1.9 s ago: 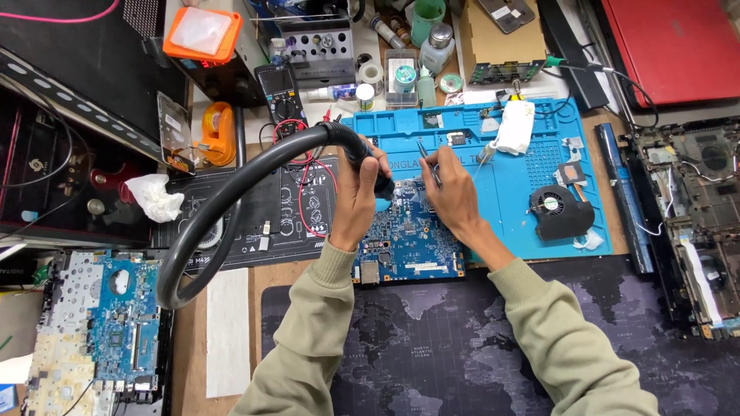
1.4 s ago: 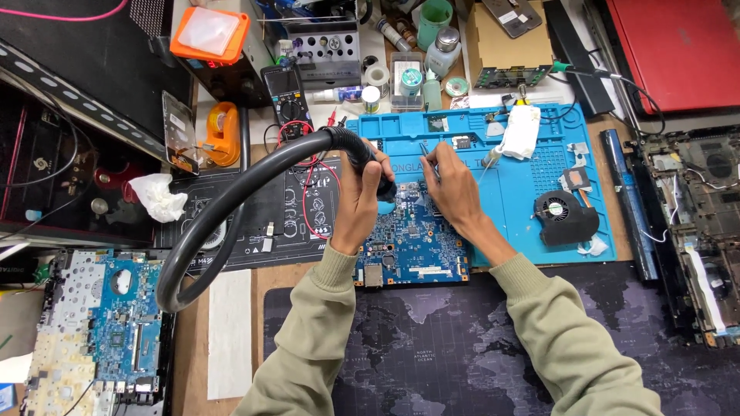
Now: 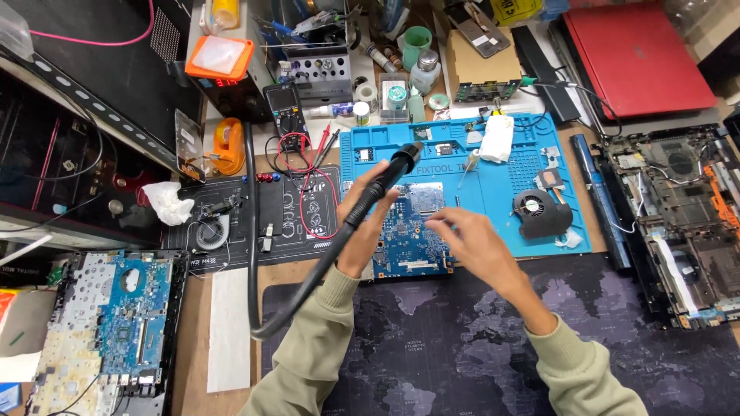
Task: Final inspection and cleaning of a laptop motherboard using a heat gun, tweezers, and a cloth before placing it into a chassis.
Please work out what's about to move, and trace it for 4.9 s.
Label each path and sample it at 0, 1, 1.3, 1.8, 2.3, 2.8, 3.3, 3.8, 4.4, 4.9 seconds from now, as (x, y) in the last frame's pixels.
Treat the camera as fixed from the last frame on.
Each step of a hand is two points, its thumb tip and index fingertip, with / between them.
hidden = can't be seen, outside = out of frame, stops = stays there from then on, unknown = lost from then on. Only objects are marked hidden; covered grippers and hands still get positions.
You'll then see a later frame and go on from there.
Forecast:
black heat gun with hose: (385, 181) (311, 190) (291, 182) (257, 163) (223, 131) (163, 112) (163, 70) (174, 66) (175, 73) (175, 73)
left hand: (392, 190)/(386, 162) (291, 244)/(305, 206) (286, 217)/(266, 197) (257, 200)/(230, 195) (215, 176)/(190, 177) (170, 167)/(178, 175) (169, 118)/(178, 135) (189, 110)/(191, 125) (242, 142)/(216, 116) (323, 176)/(323, 160)
right hand: (429, 221)/(425, 217) (320, 198)/(313, 194) (289, 202)/(289, 192) (263, 289)/(239, 284) (280, 275)/(258, 282) (320, 257)/(297, 259) (299, 261)/(292, 260) (296, 258)/(300, 262) (303, 263)/(297, 263) (330, 265)/(323, 253)

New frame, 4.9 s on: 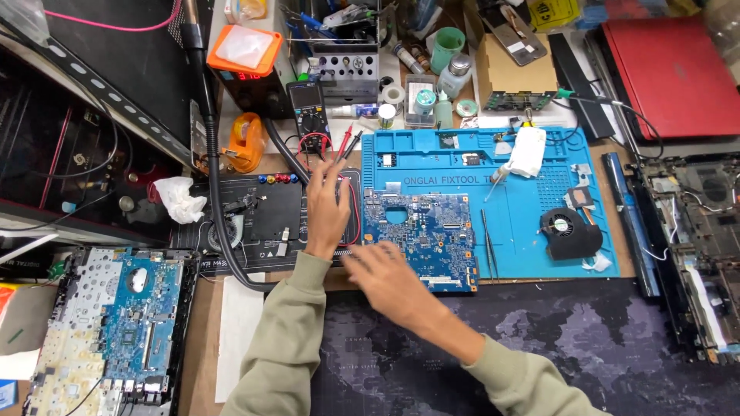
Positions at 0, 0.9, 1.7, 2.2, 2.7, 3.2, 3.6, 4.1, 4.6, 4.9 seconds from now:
metal tweezers: (488, 244) (486, 238) (495, 239) (492, 201) (410, 94) (373, 59) (369, 69) hidden hidden hidden
left hand: (345, 180)/(346, 163) (357, 181)/(363, 171) (357, 180)/(362, 170) (350, 167)/(357, 163) (350, 170)/(359, 166) (350, 169)/(359, 165) (352, 168)/(360, 164) (367, 172)/(370, 169) stops
right hand: (350, 275)/(343, 261) (491, 256)/(496, 234) (500, 241)/(490, 223) (486, 212)/(481, 200) (404, 95)/(405, 86) (373, 62)/(370, 55) (369, 75)/(367, 68) (395, 155)/(393, 143) (546, 152)/(550, 154) (531, 156)/(550, 159)

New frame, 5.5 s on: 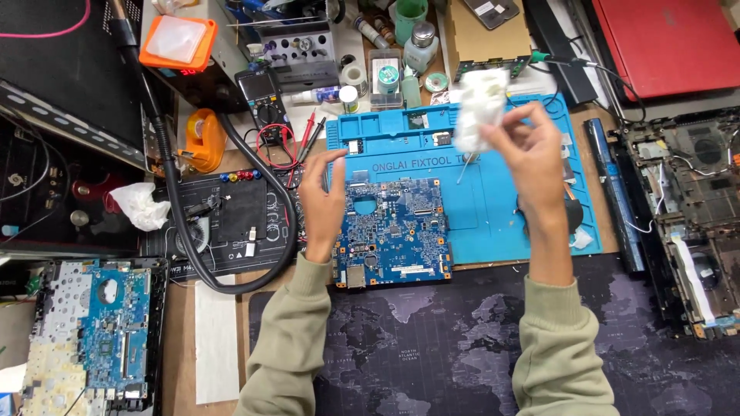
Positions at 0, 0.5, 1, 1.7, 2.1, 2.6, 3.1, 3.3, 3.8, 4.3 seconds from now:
folded white cloth: (481, 109) (389, 168) (393, 173) (426, 179) (407, 191) (389, 205) (387, 199) (387, 203) (384, 198) (383, 196)
left hand: (339, 160)/(347, 150) (384, 174)/(383, 162) (385, 183)/(383, 178) (315, 171)/(327, 165) (314, 174)/(330, 168) stops
right hand: (475, 127)/(495, 122) (398, 173)/(401, 147) (396, 166)/(395, 156) (424, 173)/(421, 161) (410, 198)/(404, 190) (373, 234)/(381, 205) (374, 222)/(383, 202) (376, 226)/(384, 208) (377, 216)/(380, 203) (374, 217)/(379, 201)

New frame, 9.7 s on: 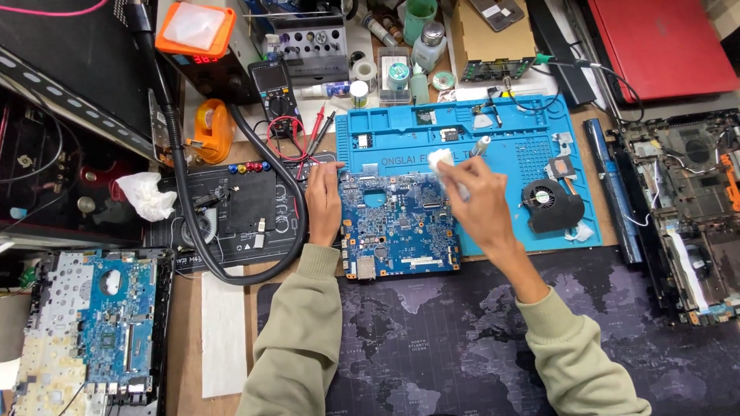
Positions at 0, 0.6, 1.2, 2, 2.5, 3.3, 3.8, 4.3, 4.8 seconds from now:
folded white cloth: (444, 165) (413, 164) (409, 176) (401, 188) (400, 187) (401, 184) (400, 190) (411, 186) (415, 200)
right hand: (448, 179)/(439, 169) (419, 183)/(407, 175) (414, 197)/(401, 186) (405, 211)/(397, 200) (404, 209)/(397, 201) (406, 207)/(396, 198) (407, 216)/(393, 201) (415, 205)/(397, 193) (420, 214)/(403, 206)

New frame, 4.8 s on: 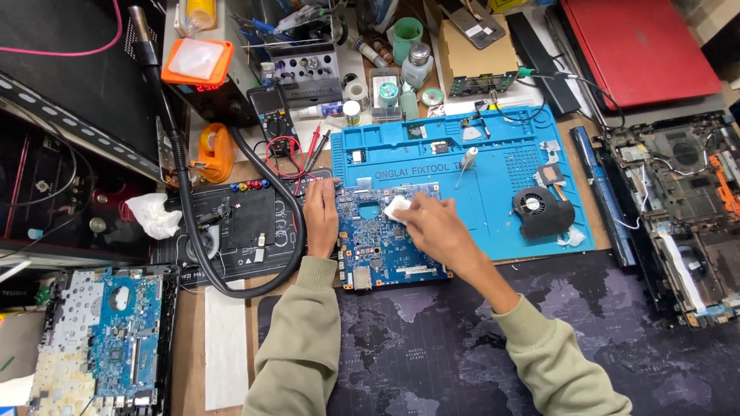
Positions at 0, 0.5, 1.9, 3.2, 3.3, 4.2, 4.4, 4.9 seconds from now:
folded white cloth: (398, 209) (453, 188) (442, 167) stops
small syringe with needle tip: (468, 158) (468, 158) (405, 164) (388, 164) stops
left hand: (326, 184)/(341, 181) (326, 183)/(340, 180) (402, 173)/(399, 160) (383, 172)/(385, 158) (383, 171)/(384, 158) (382, 175)/(385, 164) stops
right hand: (413, 224)/(397, 217) (442, 203)/(445, 191) (390, 166)/(412, 170) (429, 150)/(427, 141) (425, 152)/(423, 143) (422, 156)/(427, 140) (420, 160)/(425, 143) (418, 159)/(423, 145)

